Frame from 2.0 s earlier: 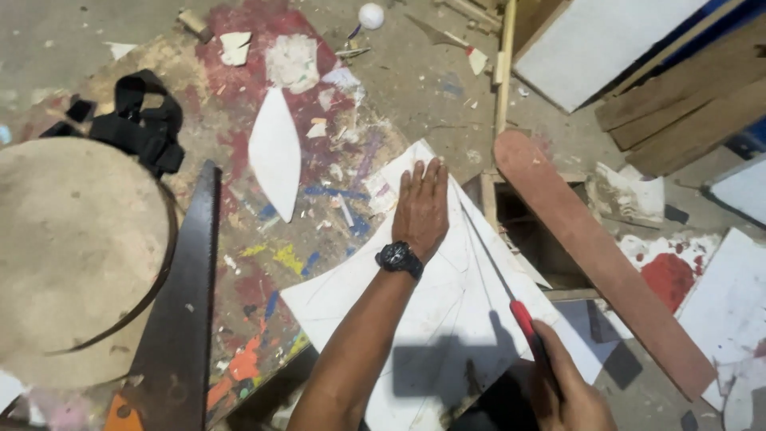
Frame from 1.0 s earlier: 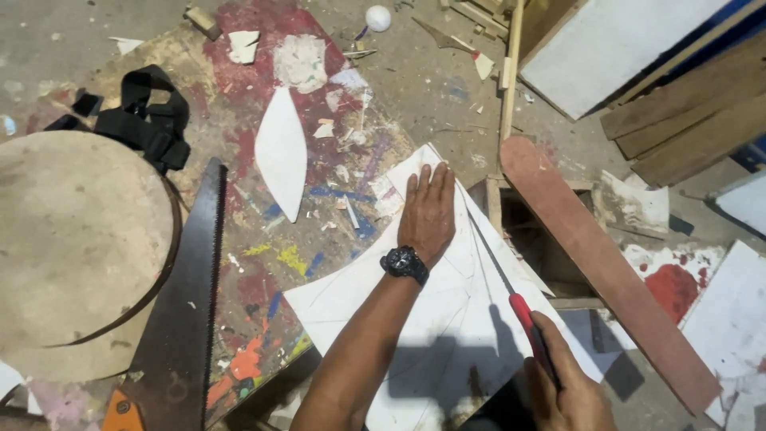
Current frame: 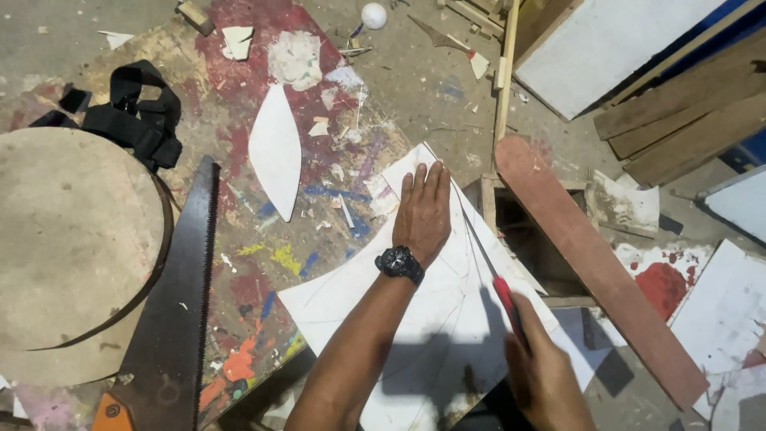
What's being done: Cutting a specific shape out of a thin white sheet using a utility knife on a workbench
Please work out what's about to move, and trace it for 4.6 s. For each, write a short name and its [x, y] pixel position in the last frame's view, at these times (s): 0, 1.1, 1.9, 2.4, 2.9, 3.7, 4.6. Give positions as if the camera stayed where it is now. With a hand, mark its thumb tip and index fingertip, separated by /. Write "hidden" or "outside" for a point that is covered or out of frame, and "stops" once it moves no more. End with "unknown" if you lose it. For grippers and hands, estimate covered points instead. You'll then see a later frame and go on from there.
red-handled long-bladed knife: [498, 281] [470, 223] [471, 234] [467, 217] [468, 217] [511, 299] [495, 271]
right hand: [508, 326]/[513, 288] [477, 265]/[476, 226] [480, 280]/[481, 239] [476, 260]/[476, 220] [481, 264]/[482, 223] [526, 360]/[532, 313] [507, 329]/[512, 284]

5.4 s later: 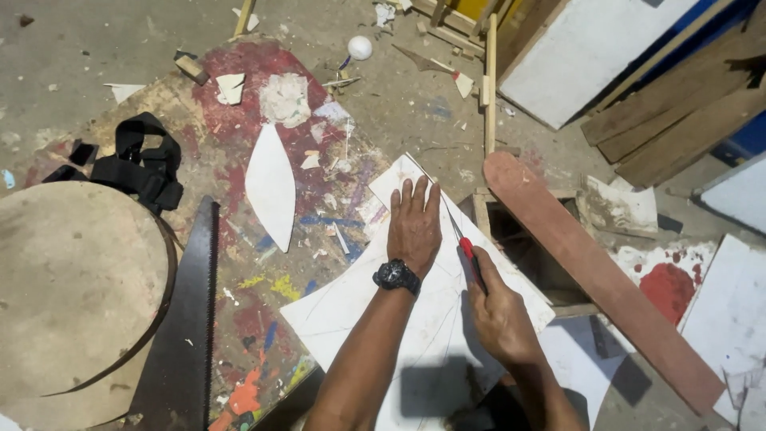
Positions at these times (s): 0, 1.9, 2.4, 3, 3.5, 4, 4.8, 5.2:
red-handled long-bladed knife: [464, 243] [499, 319] [468, 243] [503, 313] [464, 241] [484, 277] [461, 242] [486, 284]
right hand: [475, 283]/[474, 246] [512, 373]/[511, 331] [479, 284]/[480, 249] [519, 367]/[515, 325] [475, 281]/[476, 243] [500, 331]/[499, 285] [472, 279]/[469, 243] [502, 338]/[500, 290]

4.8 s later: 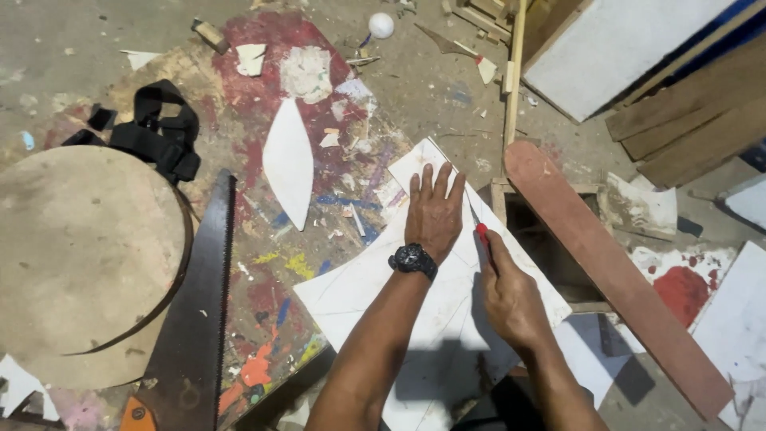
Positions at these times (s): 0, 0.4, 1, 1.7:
red-handled long-bladed knife: [481, 229] [503, 274] [513, 295] [492, 242]
right hand: [490, 267]/[488, 231] [516, 329]/[516, 281] [528, 361]/[522, 306] [496, 282]/[497, 242]

